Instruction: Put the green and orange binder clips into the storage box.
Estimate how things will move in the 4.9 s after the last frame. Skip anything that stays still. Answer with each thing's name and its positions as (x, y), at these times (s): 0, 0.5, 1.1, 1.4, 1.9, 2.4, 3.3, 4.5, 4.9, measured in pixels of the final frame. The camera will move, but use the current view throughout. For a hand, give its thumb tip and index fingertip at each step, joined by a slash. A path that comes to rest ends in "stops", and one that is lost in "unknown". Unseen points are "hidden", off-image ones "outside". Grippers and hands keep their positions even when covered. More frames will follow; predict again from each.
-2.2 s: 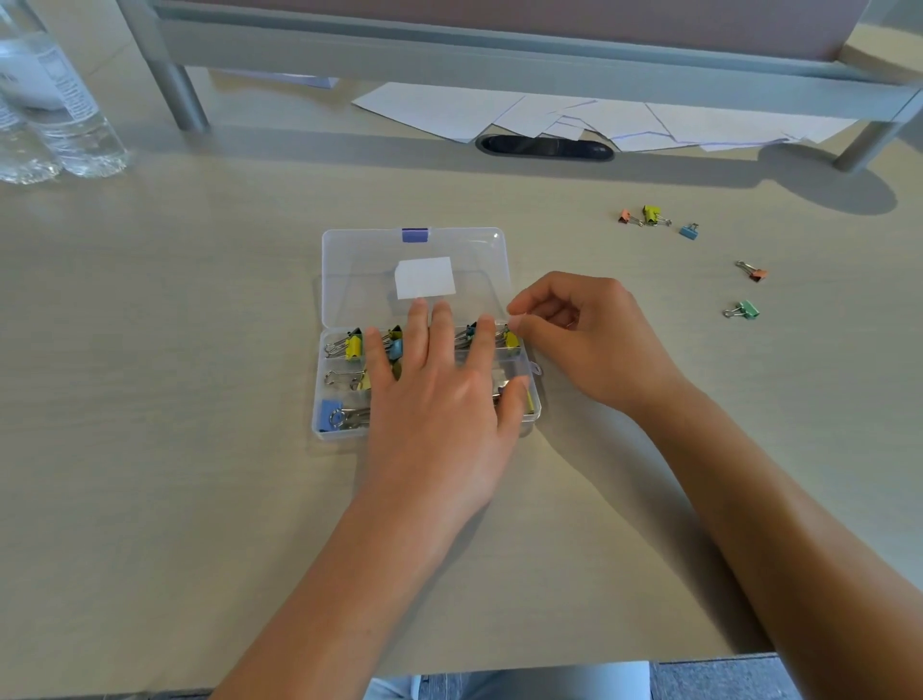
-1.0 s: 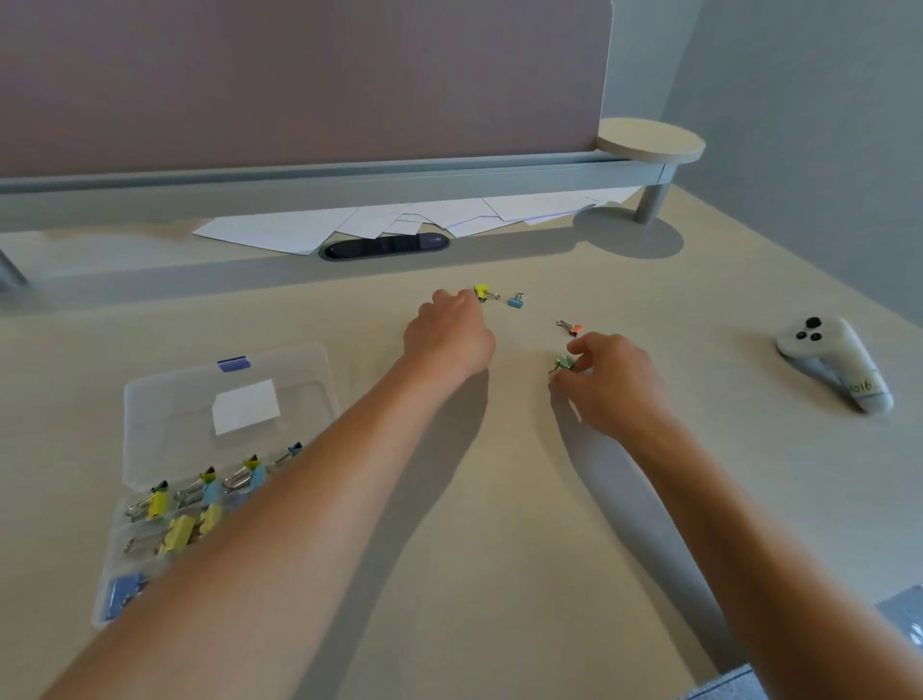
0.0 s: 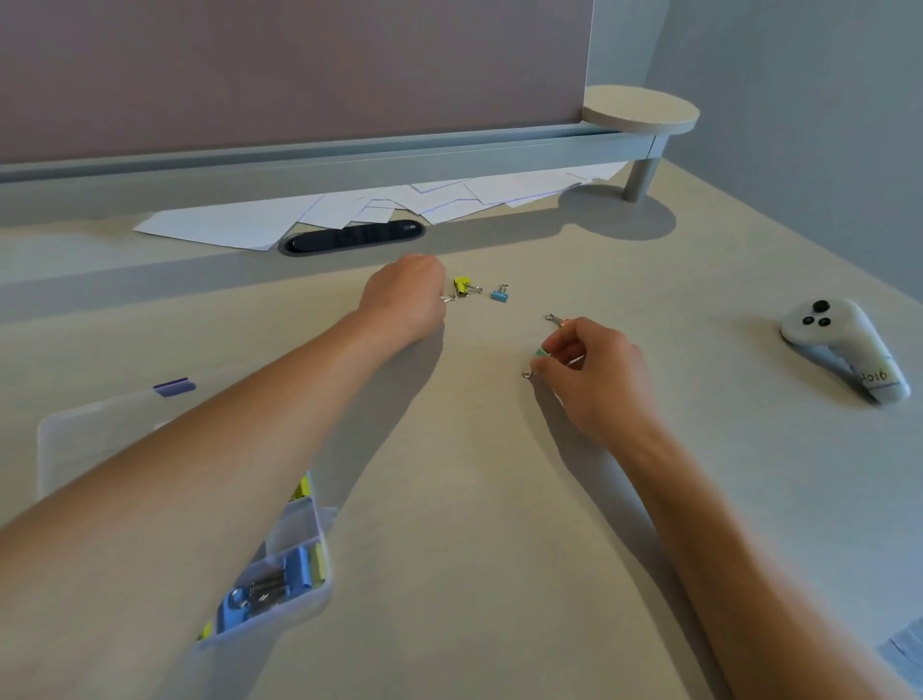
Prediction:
green binder clip: (542, 355) (569, 347) (579, 344) (572, 377) (327, 464) (254, 521) (232, 567) hidden (169, 635)
orange binder clip: (440, 297) hidden hidden hidden outside hidden hidden outside (139, 694)
blue binder clip: (499, 294) (508, 283) (511, 311) (459, 346) hidden hidden hidden hidden (184, 658)
left hand: (422, 295)/(431, 297) (500, 287)/(497, 284) (499, 320)/(495, 329) (460, 367)/(475, 390) outside (161, 675)/(170, 579) (160, 678)/(190, 613) (159, 664)/(73, 570) (175, 675)/(120, 574)
right hand: (537, 361)/(546, 354) (570, 345)/(571, 336) (574, 342)/(575, 333) (571, 380)/(573, 370) (338, 470)/(348, 455) (257, 512)/(271, 504) (249, 530)/(245, 541) (236, 575)/(238, 594) (238, 592)/(227, 608)

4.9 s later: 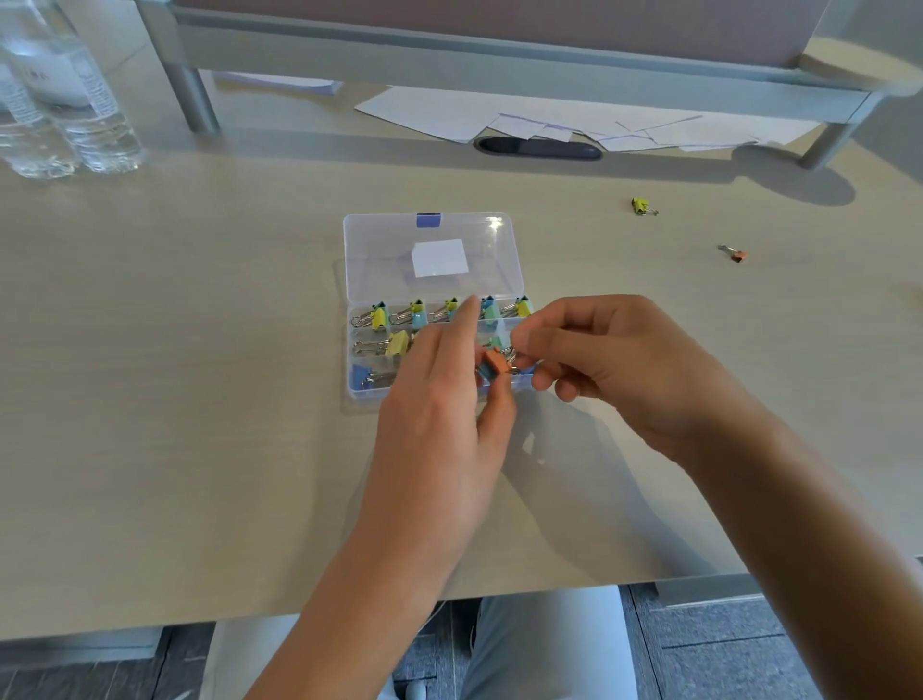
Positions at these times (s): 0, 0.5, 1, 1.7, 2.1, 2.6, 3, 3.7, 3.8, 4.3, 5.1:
orange binder clip: (496, 361) (527, 325) (535, 307) (520, 306) (501, 309) (499, 325) (493, 339) stops
blue binder clip: (485, 372) (438, 358) (441, 358) hidden hidden hidden hidden (475, 344) (495, 343) (508, 340) (497, 324)
left hand: (498, 369)/(474, 294) (440, 368)/(450, 310) (440, 368)/(455, 329) (446, 366)/(476, 340) (450, 376)/(478, 363) (450, 377)/(477, 367) (447, 376)/(474, 359) (474, 351)/(472, 350) (481, 337)/(484, 341) (490, 341)/(494, 324) (504, 368)/(468, 323)
right hand: (527, 339)/(516, 349) (556, 307)/(545, 318) (530, 297)/(537, 292) (530, 305)/(510, 295) (514, 305)/(502, 303) (501, 317)/(498, 317) (497, 322)/(492, 328) (542, 304)/(538, 328) (545, 314)/(533, 330) (533, 337)/(524, 333) (505, 319)/(497, 316)

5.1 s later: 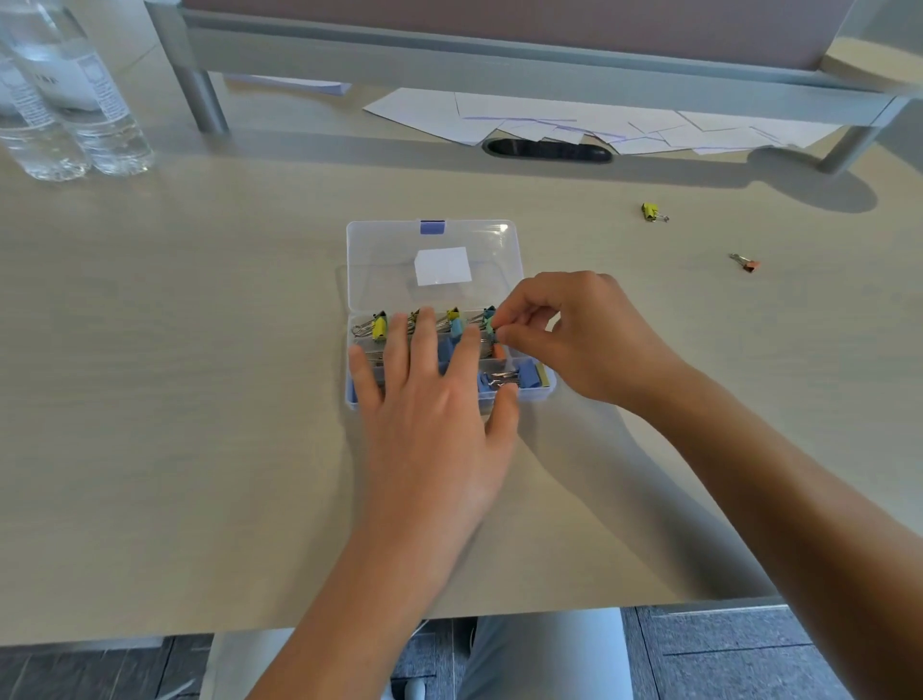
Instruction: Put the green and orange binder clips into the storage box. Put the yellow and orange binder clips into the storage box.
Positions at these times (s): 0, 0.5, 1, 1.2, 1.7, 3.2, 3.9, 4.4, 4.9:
orange binder clip: (748, 264) (748, 264) (748, 264) (748, 264) (756, 263) (801, 289) (571, 327) (536, 346) (529, 348)
yellow binder clip: (650, 214) (650, 214) (650, 214) (650, 214) (655, 212) (692, 277) hidden hidden hidden
yellow binder clip: (648, 209) (648, 209) (648, 209) (648, 209) (651, 208) (681, 260) hidden hidden hidden
left hand: (502, 382)/(469, 335) (512, 373)/(475, 327) (730, 308)/(693, 276) (712, 249)/(693, 228) (649, 223)/(638, 200) (682, 280)/(683, 261) (473, 368)/(529, 359) (494, 365)/(504, 348) (494, 368)/(505, 350)
right hand: (506, 331)/(498, 328) (534, 304)/(527, 312) (753, 305)/(742, 317) (786, 291)/(778, 298) (753, 262)/(763, 254) (809, 296)/(795, 296) (567, 331)/(574, 321) (535, 330)/(541, 336) (531, 338)/(536, 343)

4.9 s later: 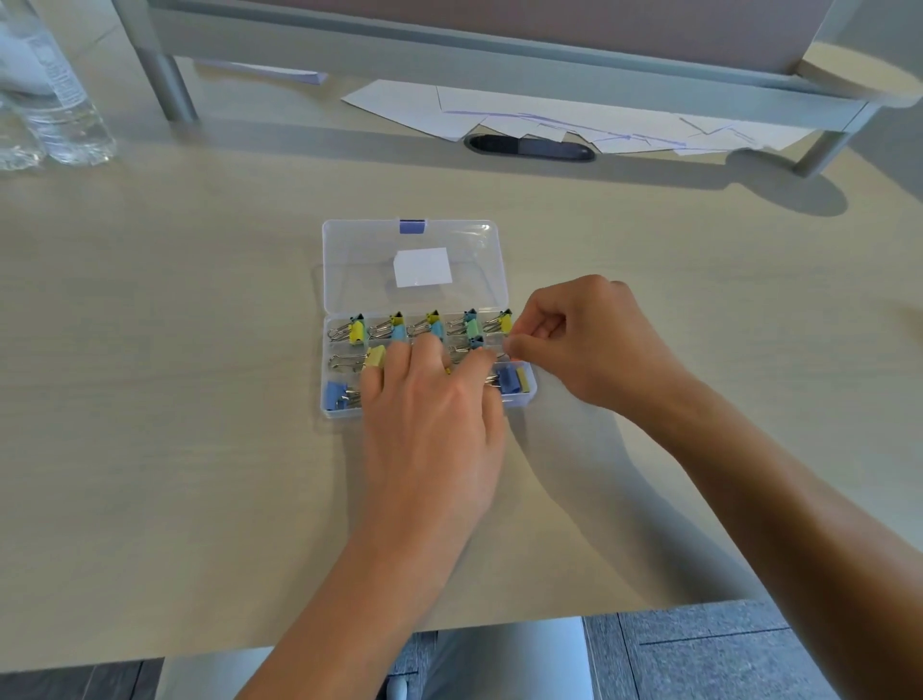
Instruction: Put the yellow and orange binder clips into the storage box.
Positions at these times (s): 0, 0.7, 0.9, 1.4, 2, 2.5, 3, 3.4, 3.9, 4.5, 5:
yellow binder clip: hidden hidden hidden (516, 358) (535, 334) (518, 346) (515, 354) stops
yellow binder clip: hidden hidden hidden hidden hidden hidden hidden hidden (471, 357) (499, 364) (507, 373)
left hand: (474, 376)/(486, 355) (453, 339)/(475, 315) (454, 322)/(512, 312) (501, 315)/(512, 267) (507, 378)/(491, 347) (512, 377)/(491, 359) (512, 378)/(498, 360) (468, 360)/(511, 351) (478, 358)/(481, 317) (490, 370)/(472, 283) (494, 299)/(501, 279)
right hand: (511, 343)/(517, 348) (516, 330)/(529, 330) (533, 313)/(541, 334) (533, 359)/(521, 368) (546, 321)/(538, 326) (521, 322)/(521, 333) (520, 337)/(517, 343) (518, 326)/(535, 338) (585, 310)/(588, 341) (516, 377)/(507, 359) (510, 383)/(527, 397)

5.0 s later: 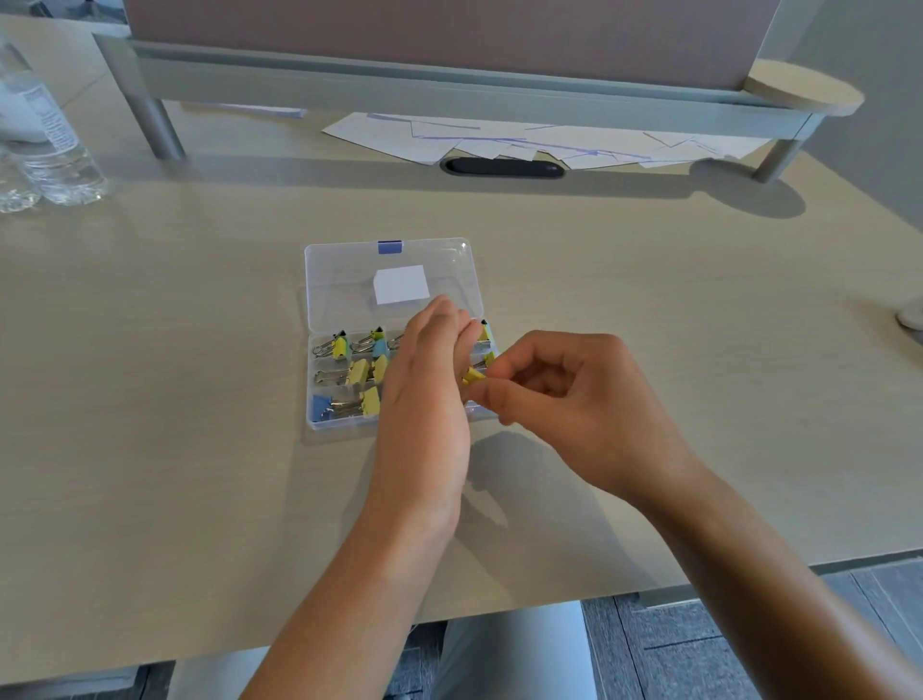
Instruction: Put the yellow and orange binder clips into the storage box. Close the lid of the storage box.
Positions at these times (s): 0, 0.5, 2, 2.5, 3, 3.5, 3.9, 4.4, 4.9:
yellow binder clip: (473, 377) (509, 333) (490, 341) (486, 346) (487, 356) (487, 358) (487, 361) (494, 366) (578, 346)
left hand: (457, 309)/(467, 291) (475, 345)/(489, 330) (487, 380)/(461, 335) (489, 385)/(458, 340) (489, 387)/(458, 342) (489, 385)/(459, 340) (488, 386)/(458, 337) (395, 373)/(349, 334) (416, 299)/(398, 294)
right hand: (479, 386)/(495, 398) (515, 356)/(518, 359) (497, 346)/(489, 336) (491, 342)/(491, 342) (491, 338)/(496, 340) (490, 338)/(496, 334) (490, 338)/(497, 337) (502, 345)/(505, 349) (581, 310)/(567, 314)

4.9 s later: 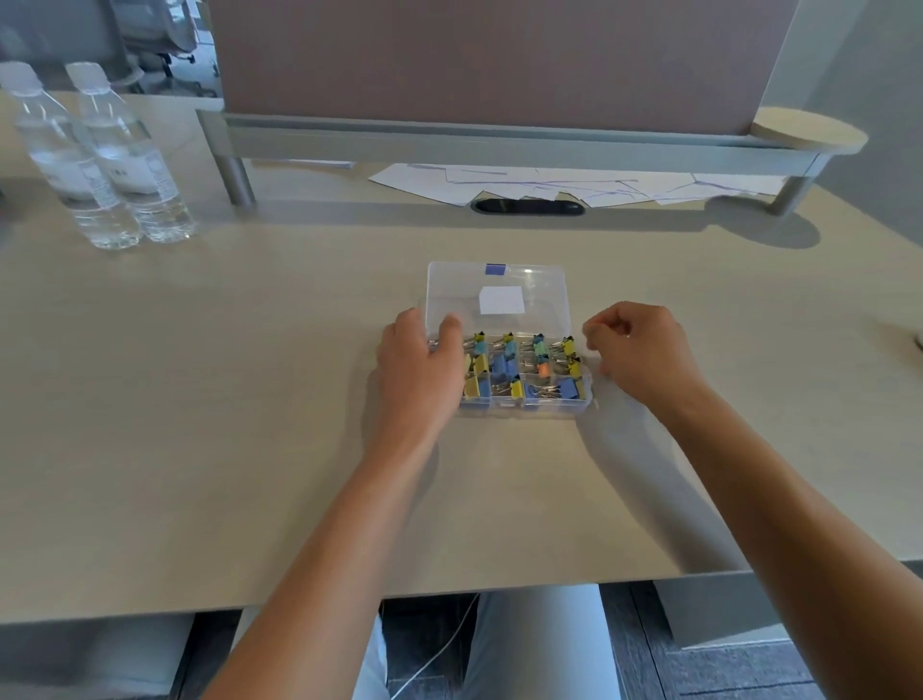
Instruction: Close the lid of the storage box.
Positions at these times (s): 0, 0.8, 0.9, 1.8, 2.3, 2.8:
clear plastic storage box with hinged lid: (503, 338) (534, 339) (537, 347) (531, 361) stops
left hand: (450, 315)/(434, 313) (432, 261)/(475, 291) (454, 273)/(481, 304) (492, 367)/(505, 358) (518, 393)/(508, 362) (515, 394)/(507, 365)
right hand: (597, 328)/(585, 332) (638, 271)/(599, 304) (627, 286)/(601, 307) (577, 372)/(561, 363) (542, 396)/(548, 369) (543, 397)/(547, 373)

